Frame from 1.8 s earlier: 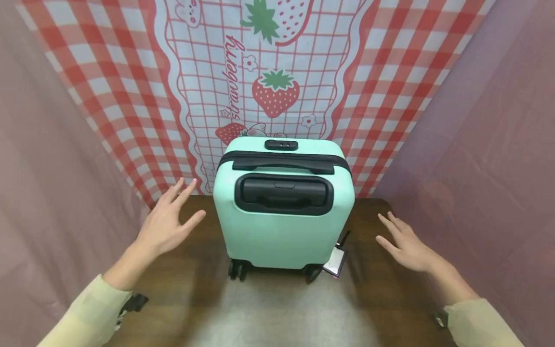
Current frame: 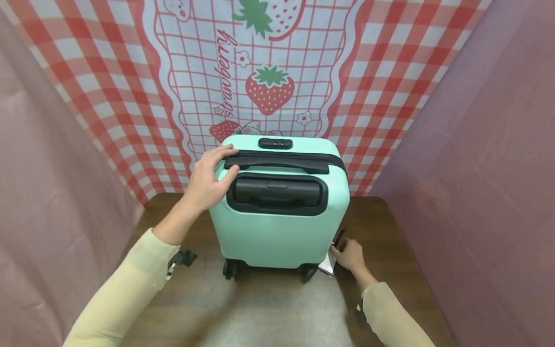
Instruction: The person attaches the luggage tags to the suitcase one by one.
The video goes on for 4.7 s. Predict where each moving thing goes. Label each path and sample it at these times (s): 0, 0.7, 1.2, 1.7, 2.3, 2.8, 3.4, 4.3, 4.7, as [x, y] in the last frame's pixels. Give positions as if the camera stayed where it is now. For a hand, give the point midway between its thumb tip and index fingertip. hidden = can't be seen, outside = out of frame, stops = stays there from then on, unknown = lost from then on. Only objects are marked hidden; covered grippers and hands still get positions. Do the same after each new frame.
pink luggage tag with black strap: [329, 260] [331, 257] [338, 243] [361, 217] [376, 199] [384, 185] [331, 194] [317, 206] [312, 195]
right hand: [340, 248] [341, 242] [347, 230] [369, 211] [388, 186] [401, 164] [345, 170] [334, 183] [333, 197]

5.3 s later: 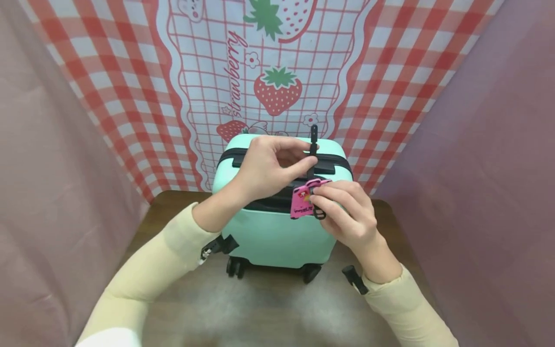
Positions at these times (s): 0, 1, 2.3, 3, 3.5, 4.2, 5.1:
pink luggage tag with black strap: [305, 200] [315, 214] [299, 205] [302, 207] [302, 203] [295, 189] [290, 182]
left hand: [318, 158] [266, 161] [272, 153] [297, 157] [296, 151] [297, 135] [298, 142]
right hand: [317, 199] [330, 208] [308, 192] [313, 192] [310, 186] [301, 164] [302, 148]

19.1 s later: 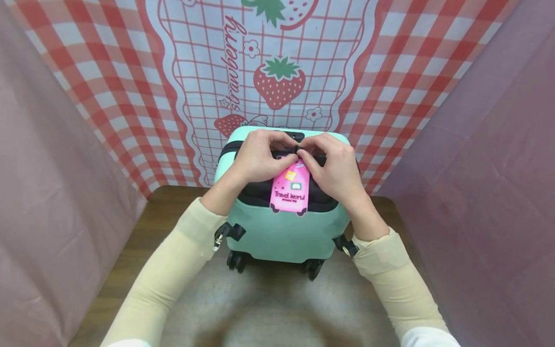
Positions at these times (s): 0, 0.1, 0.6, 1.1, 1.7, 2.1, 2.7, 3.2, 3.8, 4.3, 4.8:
right hand: [305, 150] [305, 150] [304, 151] [304, 150] [304, 151] [304, 150] [304, 151] [311, 146] [300, 139] [303, 141] [306, 139]

